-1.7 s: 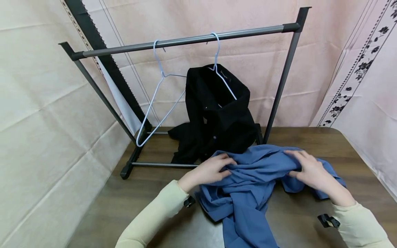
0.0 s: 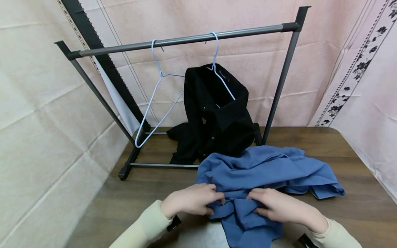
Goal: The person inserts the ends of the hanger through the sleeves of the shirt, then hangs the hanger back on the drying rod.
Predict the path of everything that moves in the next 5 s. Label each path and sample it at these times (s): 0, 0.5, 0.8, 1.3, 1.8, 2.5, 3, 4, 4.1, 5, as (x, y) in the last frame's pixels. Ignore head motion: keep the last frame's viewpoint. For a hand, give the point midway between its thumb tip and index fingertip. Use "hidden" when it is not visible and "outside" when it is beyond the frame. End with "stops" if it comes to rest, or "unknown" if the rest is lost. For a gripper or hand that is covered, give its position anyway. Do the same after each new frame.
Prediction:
blue button-up shirt: (254, 180) (261, 185) (251, 179) (230, 177) (236, 190) (233, 198) (231, 200) (225, 186) (222, 181) (210, 159)
left hand: (217, 210) (200, 188) (180, 174) (121, 166) (202, 144) (203, 155) (206, 172) (164, 145) (158, 141) (120, 116)
right hand: (248, 208) (279, 177) (299, 158) (286, 157) (269, 171) (236, 182) (233, 202) (258, 170) (257, 162) (267, 136)

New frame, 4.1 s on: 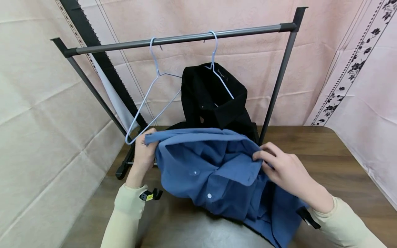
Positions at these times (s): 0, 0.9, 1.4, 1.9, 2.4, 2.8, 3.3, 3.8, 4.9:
blue button-up shirt: (220, 179) (210, 157) (223, 179) (228, 193) (230, 195) (232, 195) (233, 199) (231, 195) (230, 195)
left hand: (157, 140) (119, 114) (173, 141) (192, 171) (195, 160) (212, 163) (210, 175) (203, 162) (208, 158)
right hand: (255, 160) (265, 134) (273, 148) (265, 169) (263, 168) (250, 165) (250, 173) (254, 160) (244, 154)

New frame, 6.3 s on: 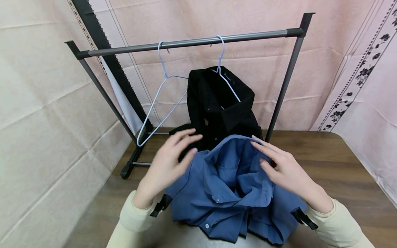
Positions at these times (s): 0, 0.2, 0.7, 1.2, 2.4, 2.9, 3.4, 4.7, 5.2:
light blue wire hanger: (168, 98) (168, 98) (170, 97) (167, 95) (148, 94) (134, 96) (154, 106) (199, 152) (219, 155)
left hand: (197, 143) (176, 126) (160, 112) (154, 109) (120, 126) (103, 130) (112, 137) (150, 162) (172, 161)
right hand: (255, 151) (255, 152) (255, 154) (255, 154) (255, 153) (256, 153) (258, 152) (261, 146) (261, 147)

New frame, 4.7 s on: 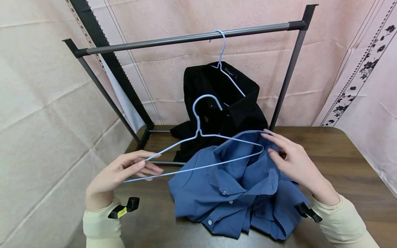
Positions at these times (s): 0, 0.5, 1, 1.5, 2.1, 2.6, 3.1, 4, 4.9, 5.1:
blue button-up shirt: (237, 190) (238, 192) (239, 194) (243, 193) (253, 193) (254, 188) (259, 191) (264, 189) stops
light blue wire hanger: (200, 150) (220, 153) (246, 156) (250, 157) (245, 160) (238, 153) (251, 159) (242, 158) (253, 160) (254, 160)
left hand: (151, 160) (173, 159) (201, 161) (208, 164) (207, 165) (199, 160) (211, 164) (206, 163) (212, 165) (214, 165)
right hand: (263, 143) (263, 144) (261, 141) (255, 134) (291, 131) (304, 141) (289, 139) (310, 136) (300, 137) (294, 133)

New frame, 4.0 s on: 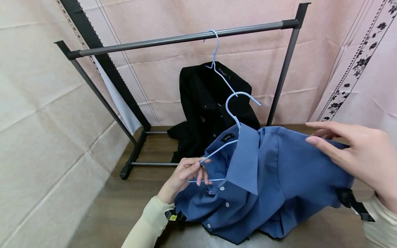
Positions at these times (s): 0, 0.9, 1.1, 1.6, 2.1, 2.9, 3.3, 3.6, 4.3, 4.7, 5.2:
blue button-up shirt: (261, 187) (257, 188) (258, 188) (256, 194) (256, 196) (254, 193) (253, 193) (253, 193) (246, 189) stops
light blue wire hanger: (239, 157) (249, 159) (251, 159) (257, 164) (259, 168) (264, 163) (264, 164) (265, 163) (267, 160) (260, 164) (265, 157)
left hand: (203, 164) (209, 165) (211, 165) (215, 167) (211, 167) (208, 158) (220, 168) (218, 170) (193, 157) (184, 152) (191, 159)
right hand: (305, 133) (295, 135) (289, 132) (265, 146) (266, 155) (276, 150) (276, 150) (277, 148) (276, 148) (270, 154) (276, 146)

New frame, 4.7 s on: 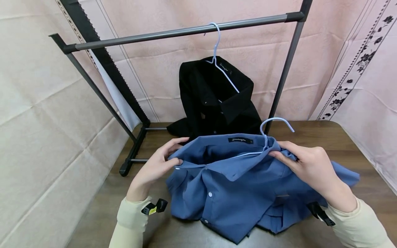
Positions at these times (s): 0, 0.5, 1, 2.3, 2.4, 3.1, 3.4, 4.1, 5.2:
blue button-up shirt: (247, 187) (248, 185) (250, 184) (246, 190) (246, 191) (245, 193) (242, 196) stops
light blue wire hanger: (262, 163) (267, 156) (272, 155) (263, 166) (262, 167) (256, 172) (248, 165) (239, 162) (240, 162)
left hand: (184, 150) (192, 156) (214, 168) (193, 169) (195, 171) (204, 175) (189, 171) (177, 168) (176, 170)
right hand: (272, 152) (278, 144) (286, 141) (281, 148) (279, 150) (267, 157) (279, 154) (290, 161) (296, 162)

